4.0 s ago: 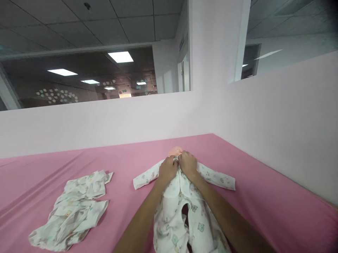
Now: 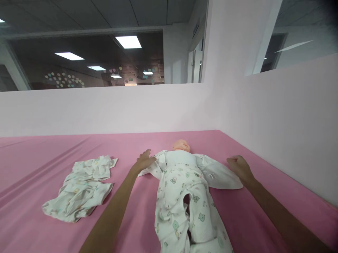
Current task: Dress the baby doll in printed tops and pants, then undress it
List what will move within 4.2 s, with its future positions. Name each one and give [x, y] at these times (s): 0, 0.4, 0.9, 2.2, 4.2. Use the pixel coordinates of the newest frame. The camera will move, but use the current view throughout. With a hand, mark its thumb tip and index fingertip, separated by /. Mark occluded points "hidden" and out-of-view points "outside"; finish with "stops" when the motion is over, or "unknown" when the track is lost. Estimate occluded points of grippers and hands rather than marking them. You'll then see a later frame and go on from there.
white baby top with green print: [203, 170] [199, 164] [156, 173] [154, 176] hidden
baby doll: [182, 163] [182, 163] [175, 161] [171, 162] [200, 159]
left hand: [155, 159]/[152, 151] [160, 154]/[159, 154] [145, 165]/[145, 165] [145, 167]/[145, 169] [201, 162]/[203, 157]
right hand: [228, 162]/[228, 162] [164, 161]/[162, 157] [167, 163]/[165, 154] [153, 164]/[153, 158] unknown

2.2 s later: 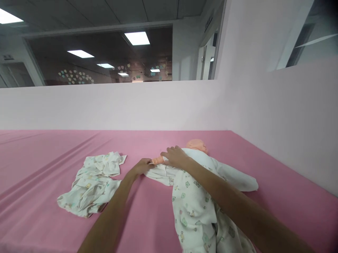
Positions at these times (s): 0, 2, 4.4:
white baby top with green print: [165, 174] hidden [238, 181]
baby doll: [195, 164] [213, 162] [205, 162]
left hand: [155, 165]/[155, 167] [216, 163]/[218, 158] [241, 166]/[236, 159]

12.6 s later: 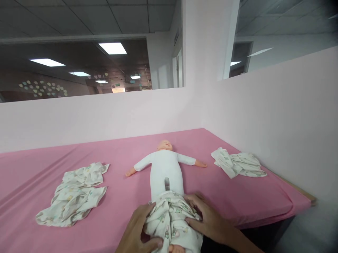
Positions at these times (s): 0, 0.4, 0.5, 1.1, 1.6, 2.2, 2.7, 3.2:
white baby pants with green print: [172, 221] [172, 221] [174, 217] [173, 223] [177, 231] [178, 225] [177, 168] [175, 140]
left hand: [160, 244]/[155, 204] [163, 252]/[155, 210] outside/[156, 209] [164, 222]/[158, 208] [160, 231]/[163, 213] [149, 217]/[154, 212] [152, 169]/[153, 159] [161, 99]/[154, 106]
right hand: [190, 223]/[182, 201] outside/[181, 204] [185, 244]/[183, 202] [181, 221]/[180, 208] [183, 225]/[178, 213] [207, 224]/[192, 202] [195, 157]/[193, 148] [190, 105]/[195, 104]

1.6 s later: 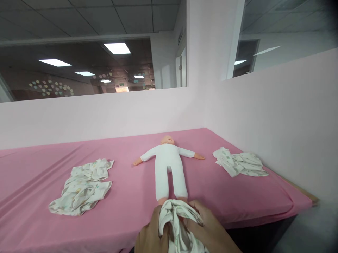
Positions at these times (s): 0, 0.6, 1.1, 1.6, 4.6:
white baby pants with green print: [178, 223] [179, 218] [179, 164] [178, 137] [240, 163]
left hand: [162, 220]/[165, 205] [153, 205]/[157, 202] [156, 163]/[157, 155] [165, 98]/[159, 105] [133, 173]/[135, 173]
right hand: [184, 215]/[179, 205] [207, 214]/[193, 194] [197, 154]/[194, 145] [192, 103]/[197, 103] [211, 161]/[212, 157]

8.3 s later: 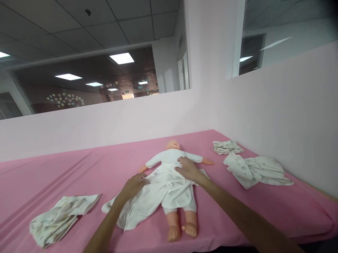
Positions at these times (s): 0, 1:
white baby top with pale print: [156, 191] [136, 239]
left hand: [147, 180]/[146, 179] [80, 214]/[86, 206]
right hand: [177, 168]/[178, 165] [215, 221]/[209, 212]

